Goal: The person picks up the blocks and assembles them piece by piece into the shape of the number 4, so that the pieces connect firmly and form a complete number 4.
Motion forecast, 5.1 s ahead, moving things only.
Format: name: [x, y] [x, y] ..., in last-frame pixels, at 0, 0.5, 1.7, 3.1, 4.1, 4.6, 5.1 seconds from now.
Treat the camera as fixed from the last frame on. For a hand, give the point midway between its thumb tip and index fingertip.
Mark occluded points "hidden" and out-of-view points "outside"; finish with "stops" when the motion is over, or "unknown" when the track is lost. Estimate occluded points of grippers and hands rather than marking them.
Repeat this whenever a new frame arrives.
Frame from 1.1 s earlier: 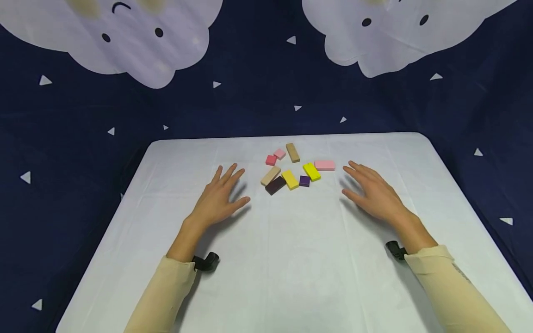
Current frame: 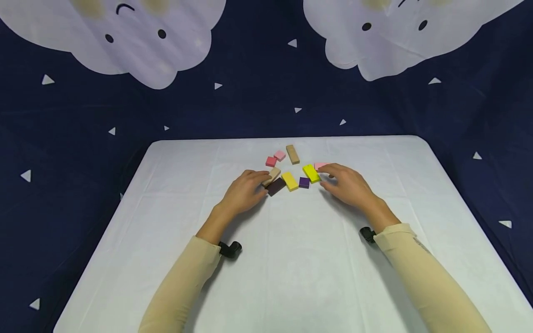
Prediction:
bright yellow rectangular block: [311, 173] [311, 173] [311, 174] [311, 176] [311, 178] [313, 181] [313, 187]
left hand: [269, 184] [274, 188] stops
right hand: [321, 177] [318, 178] [313, 178] [312, 180] [312, 181] [313, 184] [313, 190]

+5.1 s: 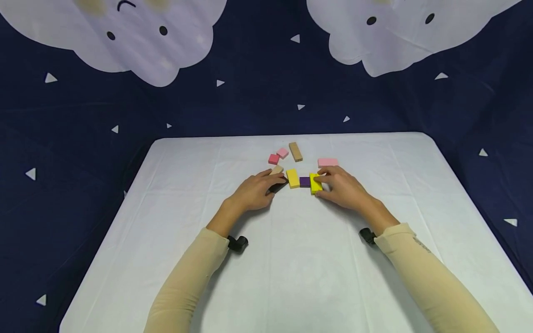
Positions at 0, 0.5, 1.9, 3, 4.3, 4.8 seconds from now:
bright yellow rectangular block: [316, 184] [316, 191] [305, 221] [306, 238] stops
right hand: [316, 188] [317, 195] [308, 227] [308, 245] stops

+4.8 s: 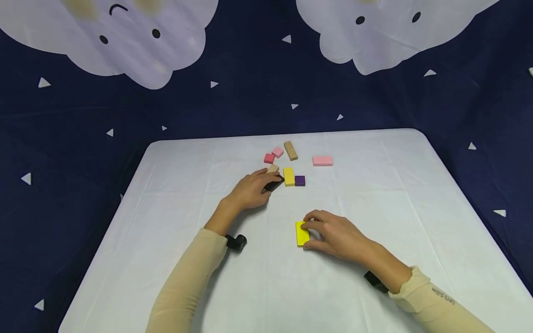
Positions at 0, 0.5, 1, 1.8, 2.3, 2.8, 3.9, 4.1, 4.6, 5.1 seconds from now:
right hand: [304, 239] [303, 231] [307, 213] [304, 186] stops

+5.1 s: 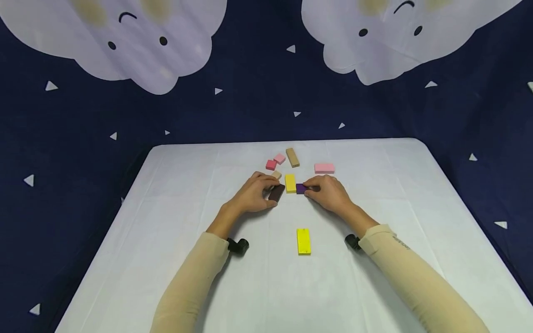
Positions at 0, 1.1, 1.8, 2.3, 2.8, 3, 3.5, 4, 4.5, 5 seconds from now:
dark brown rectangular block: [277, 193] [278, 199] [288, 207] [294, 211] [298, 213] stops
left hand: [278, 194] [283, 199] [293, 208] [300, 213] [304, 215] [305, 210] [301, 217] [301, 222] unknown

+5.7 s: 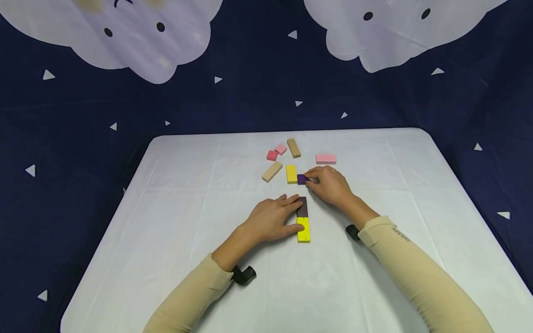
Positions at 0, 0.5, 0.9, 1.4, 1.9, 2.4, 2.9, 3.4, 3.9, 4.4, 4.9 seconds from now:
small purple square block: [302, 179] [303, 179] [303, 180] [300, 186] [298, 190] stops
right hand: [306, 179] [307, 179] [307, 180] [305, 185] [303, 189] [303, 190] [304, 191] [304, 191] [304, 191] [305, 189] [314, 177]

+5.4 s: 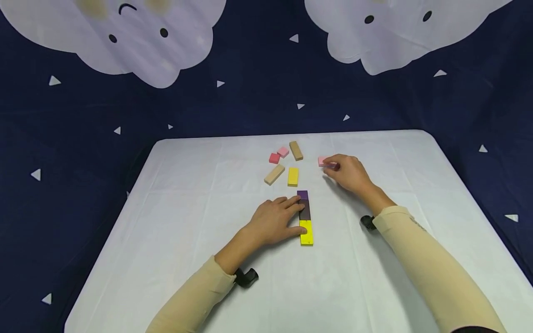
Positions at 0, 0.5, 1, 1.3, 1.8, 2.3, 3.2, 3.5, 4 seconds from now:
pink rectangular block: [328, 161] [329, 161] [328, 161] [328, 161] [328, 163] [326, 168] [321, 183] [320, 188] [319, 195]
right hand: [325, 166] [331, 161] [333, 159] [334, 160] [334, 163] [332, 168] [326, 183] [325, 188] [324, 195]

